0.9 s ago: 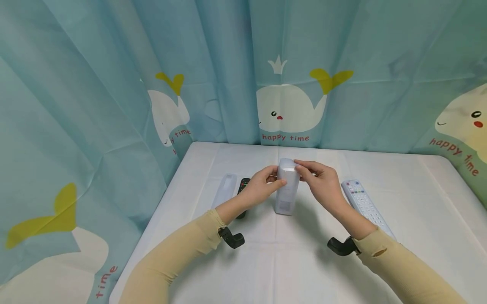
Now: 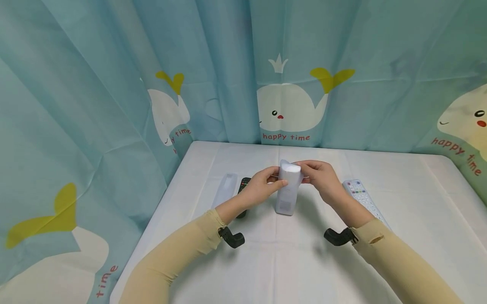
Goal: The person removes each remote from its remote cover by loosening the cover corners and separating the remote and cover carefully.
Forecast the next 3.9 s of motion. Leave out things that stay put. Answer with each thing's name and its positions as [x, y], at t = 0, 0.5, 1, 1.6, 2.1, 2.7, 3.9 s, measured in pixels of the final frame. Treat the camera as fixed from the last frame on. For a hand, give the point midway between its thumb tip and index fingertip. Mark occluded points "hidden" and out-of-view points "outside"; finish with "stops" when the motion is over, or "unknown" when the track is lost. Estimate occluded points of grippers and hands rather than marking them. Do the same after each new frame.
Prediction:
left hand: [287, 176] [287, 177] [287, 176] [287, 174] [285, 170] [283, 166] [280, 175]

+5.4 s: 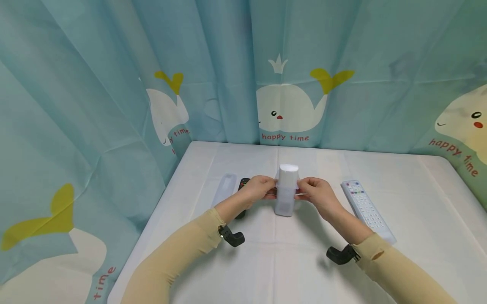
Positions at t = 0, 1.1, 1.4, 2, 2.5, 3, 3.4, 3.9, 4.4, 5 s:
right hand: [297, 185] [298, 182] [297, 183] [297, 186] [297, 192] [296, 195] [296, 194] [297, 163] [290, 163] [290, 158]

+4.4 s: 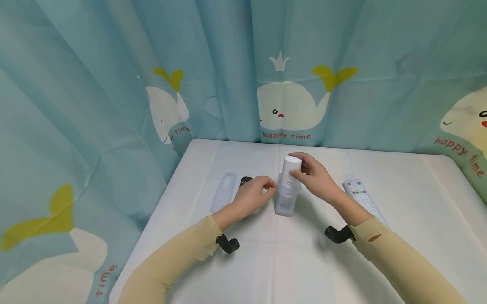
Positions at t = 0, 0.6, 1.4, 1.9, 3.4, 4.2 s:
left hand: [276, 189] [286, 189] [296, 185] [291, 187] [278, 186] [287, 189]

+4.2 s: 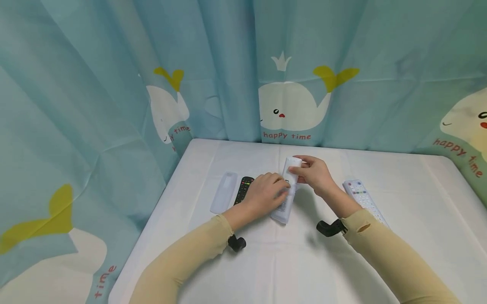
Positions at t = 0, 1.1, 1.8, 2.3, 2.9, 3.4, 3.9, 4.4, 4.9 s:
white remote control: [288, 187] [290, 185] [291, 183] [295, 180] [298, 179] [307, 175] [302, 176] stops
translucent silicone remote cover: [284, 209] [283, 212] [284, 202] [286, 200] [291, 199] [293, 203] [289, 207] [289, 210] [291, 212]
left hand: [288, 189] [292, 196] [280, 185] [283, 186] [286, 192] [285, 200] [290, 199] [290, 191] [290, 201]
right hand: [291, 162] [294, 161] [300, 156] [305, 155] [307, 154] [318, 151] [312, 152] [306, 154] [307, 155]

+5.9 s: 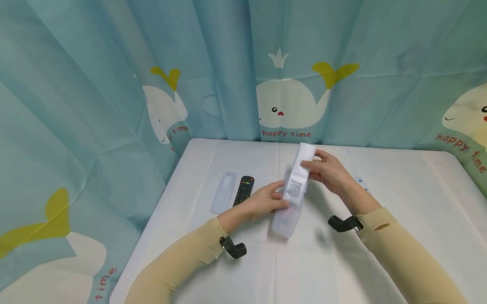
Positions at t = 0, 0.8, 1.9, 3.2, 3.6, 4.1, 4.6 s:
white remote control: [299, 173] [299, 172] [320, 153] [303, 192] [302, 198] [301, 203] [300, 205]
translucent silicone remote cover: [288, 214] [285, 217] [279, 208] [275, 200] stops
left hand: [288, 193] [288, 193] [280, 197] [275, 190] stops
right hand: [304, 157] [305, 159] [323, 149] [310, 194] [310, 200] [308, 203] [306, 205]

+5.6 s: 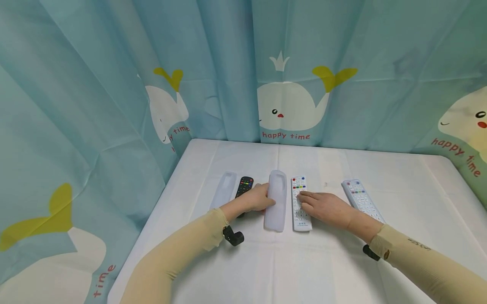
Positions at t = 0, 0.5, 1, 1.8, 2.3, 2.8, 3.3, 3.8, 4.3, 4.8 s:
white remote in translucent cover: [365, 206] [365, 206] [365, 206] [365, 206] [365, 206] [365, 206] [373, 212] [374, 213] [374, 212] [368, 204]
left hand: [273, 197] [271, 191] [288, 188] [329, 204] [347, 207] [354, 211] [362, 216] [369, 218] [367, 216] [357, 202]
right hand: [308, 208] [311, 206] [332, 194] [369, 187] [376, 195] [376, 200] [373, 203] [372, 203] [372, 203] [367, 195]

